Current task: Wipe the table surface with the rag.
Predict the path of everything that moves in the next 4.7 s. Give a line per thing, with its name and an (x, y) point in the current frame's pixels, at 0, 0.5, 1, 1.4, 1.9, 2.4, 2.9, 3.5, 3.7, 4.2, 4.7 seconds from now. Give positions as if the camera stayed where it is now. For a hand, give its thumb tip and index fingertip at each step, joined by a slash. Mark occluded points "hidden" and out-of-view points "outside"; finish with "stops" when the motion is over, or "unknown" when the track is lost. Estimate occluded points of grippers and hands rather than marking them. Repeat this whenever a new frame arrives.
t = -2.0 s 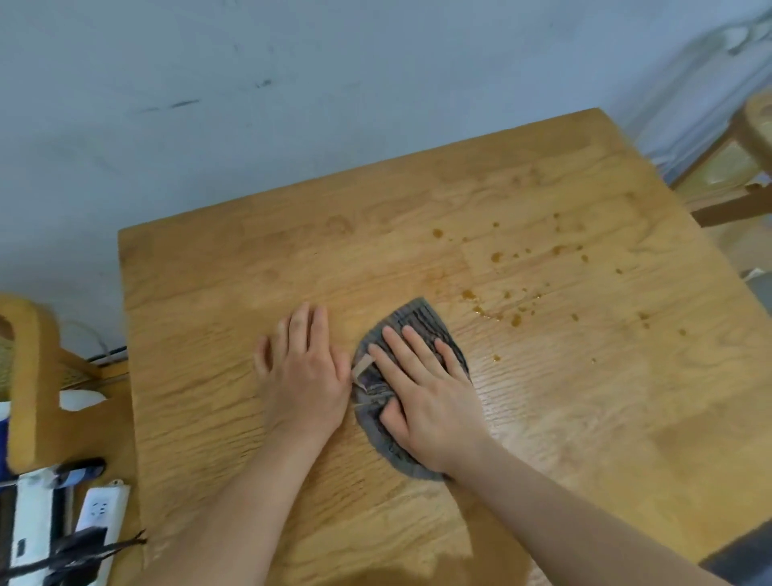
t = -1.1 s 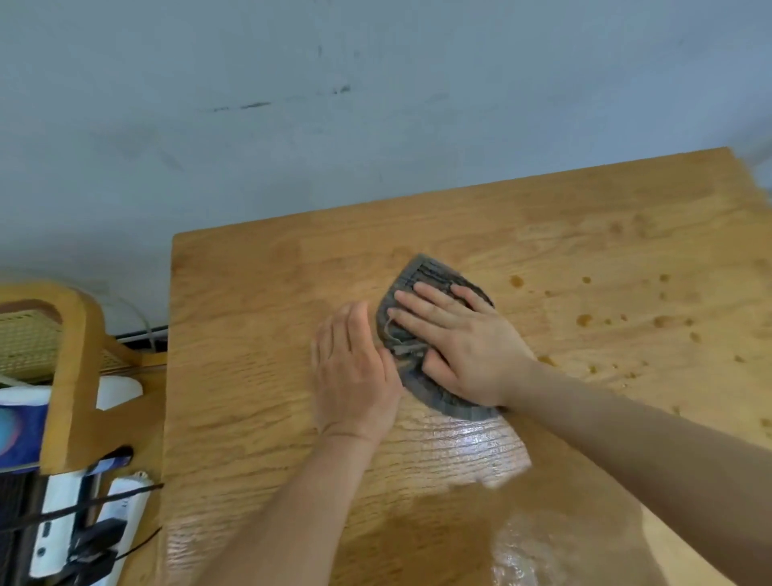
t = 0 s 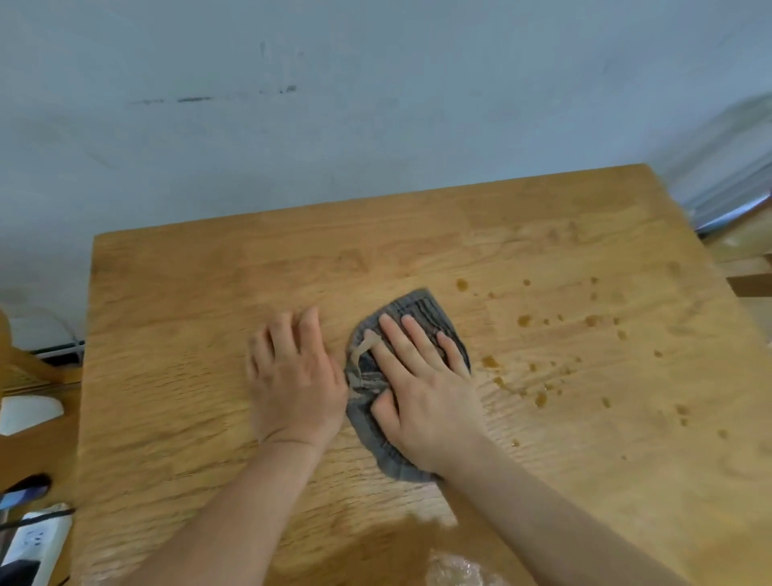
gray striped rag: (404, 382) (429, 386) (423, 314) (438, 334) (485, 426) (518, 483) (466, 371) (492, 366) (526, 495) (488, 443) (506, 402)
left hand: (323, 356)/(307, 317) (326, 360)/(309, 318) (320, 360)/(308, 316) (364, 360)/(339, 319) (389, 370)/(364, 325) (391, 373)/(368, 328) stops
right hand: (383, 389)/(375, 341) (406, 388)/(399, 339) (403, 314)/(397, 269) (417, 337)/(404, 291) (464, 439)/(445, 381) (497, 502)/(479, 434) (445, 370)/(438, 325) (470, 364)/(465, 319) (504, 511)/(484, 451) (462, 449)/(452, 393) (486, 401)/(479, 353)

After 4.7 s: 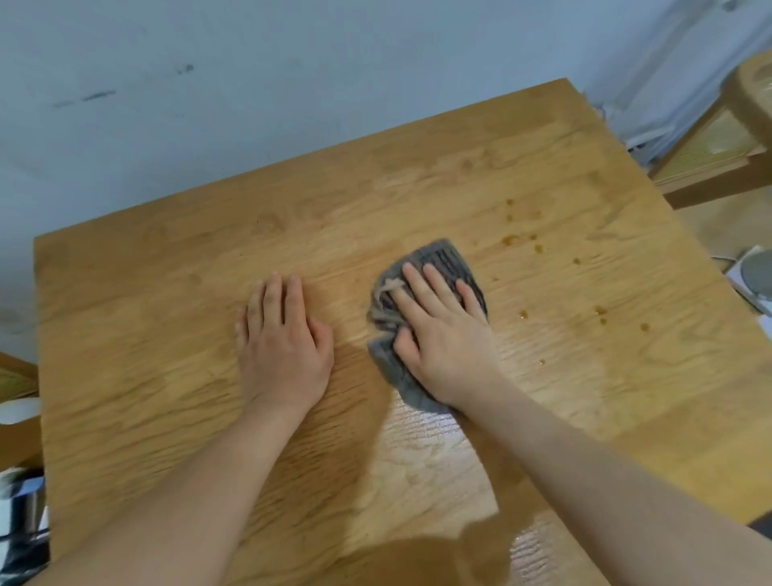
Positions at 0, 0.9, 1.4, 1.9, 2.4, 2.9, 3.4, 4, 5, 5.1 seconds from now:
gray striped rag: (425, 324) (517, 344) (485, 366) (439, 313) (411, 224) (397, 228) (429, 181) (523, 332) (628, 379) (650, 338)
left hand: (312, 317)/(289, 278) (382, 313)/(353, 272) (381, 311)/(357, 271) (381, 318)/(358, 282) (378, 318)/(357, 282) (376, 319)/(354, 284) (375, 315)/(356, 280) (378, 313)/(357, 276) (435, 296)/(428, 261) (435, 294)/(428, 259)
right hand: (403, 325)/(398, 285) (492, 345)/(486, 298) (467, 375)/(451, 327) (420, 325)/(399, 292) (393, 230)/(374, 200) (376, 237)/(361, 208) (409, 177)/(406, 148) (499, 337)/(488, 292) (606, 390)/(589, 339) (631, 326)/(632, 282)

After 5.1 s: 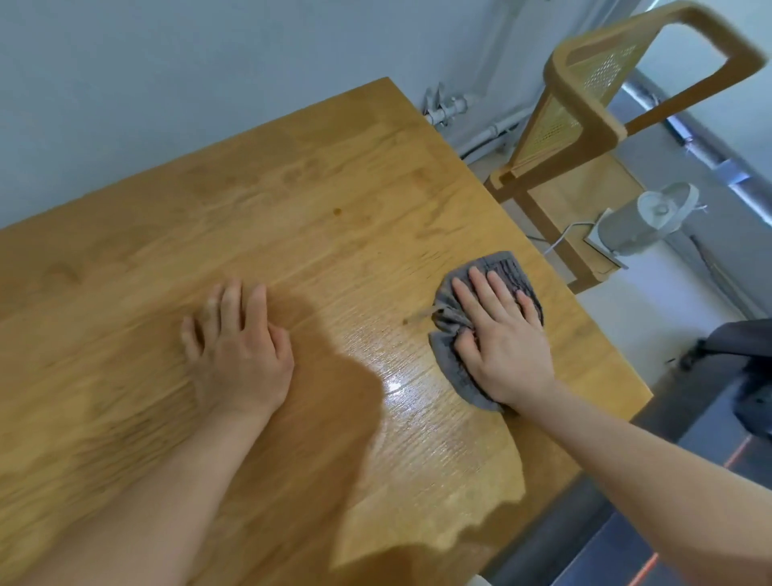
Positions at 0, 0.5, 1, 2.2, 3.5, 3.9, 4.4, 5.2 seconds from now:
gray striped rag: (482, 329) (474, 266) (463, 258) (318, 171) (375, 162) (403, 205) (377, 122) (340, 116)
left hand: (269, 327)/(259, 290) (269, 329)/(258, 294) (271, 329)/(261, 294) (284, 258)/(266, 226) (295, 249)/(272, 212) (300, 246)/(277, 217) stops
right hand: (463, 321)/(463, 277) (455, 252)/(461, 217) (442, 256)/(436, 217) (291, 171)/(282, 138) (354, 160)/(343, 129) (383, 208)/(374, 176) (361, 104)/(360, 82) (329, 88)/(349, 106)

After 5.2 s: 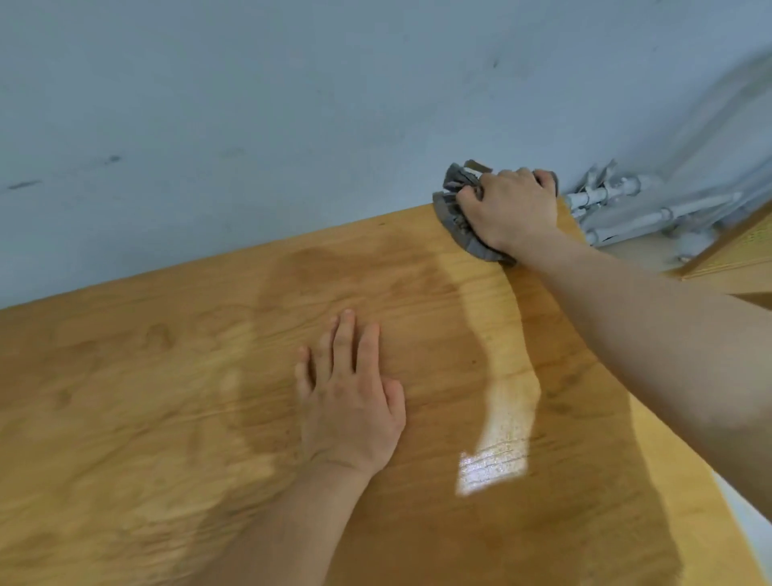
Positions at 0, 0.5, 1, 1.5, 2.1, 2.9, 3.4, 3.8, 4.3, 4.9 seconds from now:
gray striped rag: (475, 213) (560, 288) (586, 332) (578, 330) (711, 559) outside outside outside outside outside
left hand: (381, 374)/(367, 326) (384, 377)/(369, 329) (491, 385)/(478, 331) (486, 381)/(472, 327) (493, 391)/(487, 343) (625, 540)/(619, 465) outside/(644, 518) outside outside outside
right hand: (472, 184)/(489, 200) (571, 258)/(592, 269) (606, 296)/(618, 310) (565, 318)/(571, 273) (702, 491)/(737, 550) outside outside outside outside outside

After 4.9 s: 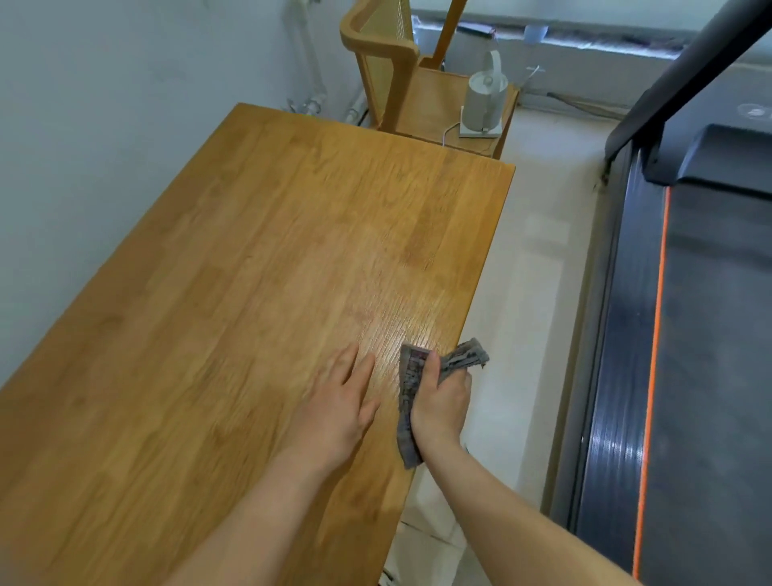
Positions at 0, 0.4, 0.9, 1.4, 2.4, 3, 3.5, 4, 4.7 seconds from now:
gray striped rag: (422, 391) (358, 580) (355, 582) outside outside (85, 585) outside outside (42, 468)
left hand: (377, 393)/(368, 344) (336, 508)/(332, 447) (302, 550)/(296, 492) outside outside outside/(103, 576) outside outside/(22, 545) (41, 510)/(13, 498)
right hand: (437, 351)/(438, 365) (373, 528)/(379, 536) (373, 529)/(374, 534) outside (193, 543)/(177, 504) (130, 512)/(136, 481) (89, 471)/(83, 437) (86, 470)/(81, 436) (71, 499)/(23, 479)

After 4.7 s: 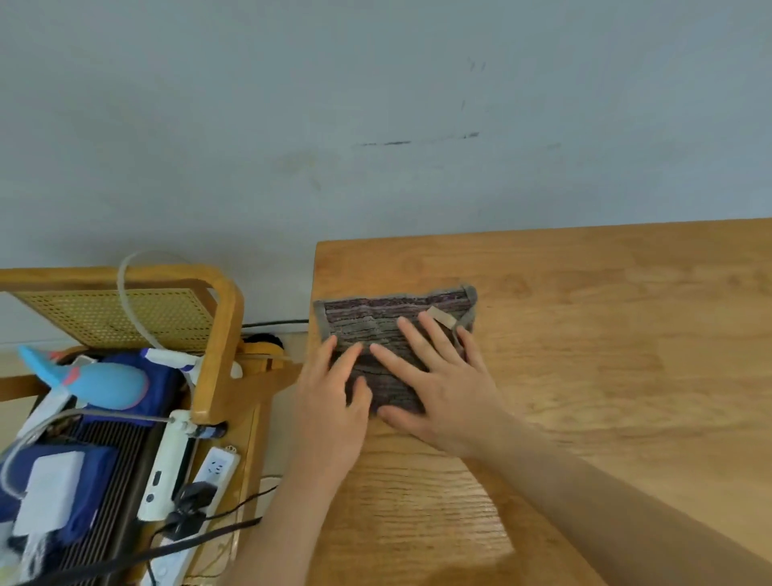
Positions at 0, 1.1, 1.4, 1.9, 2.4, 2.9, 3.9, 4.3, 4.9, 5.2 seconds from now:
gray striped rag: (392, 346) (432, 227) (389, 231) (499, 228) (610, 220) (643, 223) outside outside outside outside
left hand: (362, 372)/(357, 336) (365, 324)/(347, 297) (365, 324)/(346, 296) (500, 317)/(475, 275) (614, 331)/(580, 292) (731, 297)/(682, 261) (718, 305)/(678, 268) (733, 312)/(701, 277) outside outside
right hand: (384, 399)/(378, 338) (417, 221)/(433, 241) (388, 233)/(402, 238) (486, 222)/(497, 240) (611, 212)/(613, 235) (641, 216)/(634, 230) outside outside outside outside

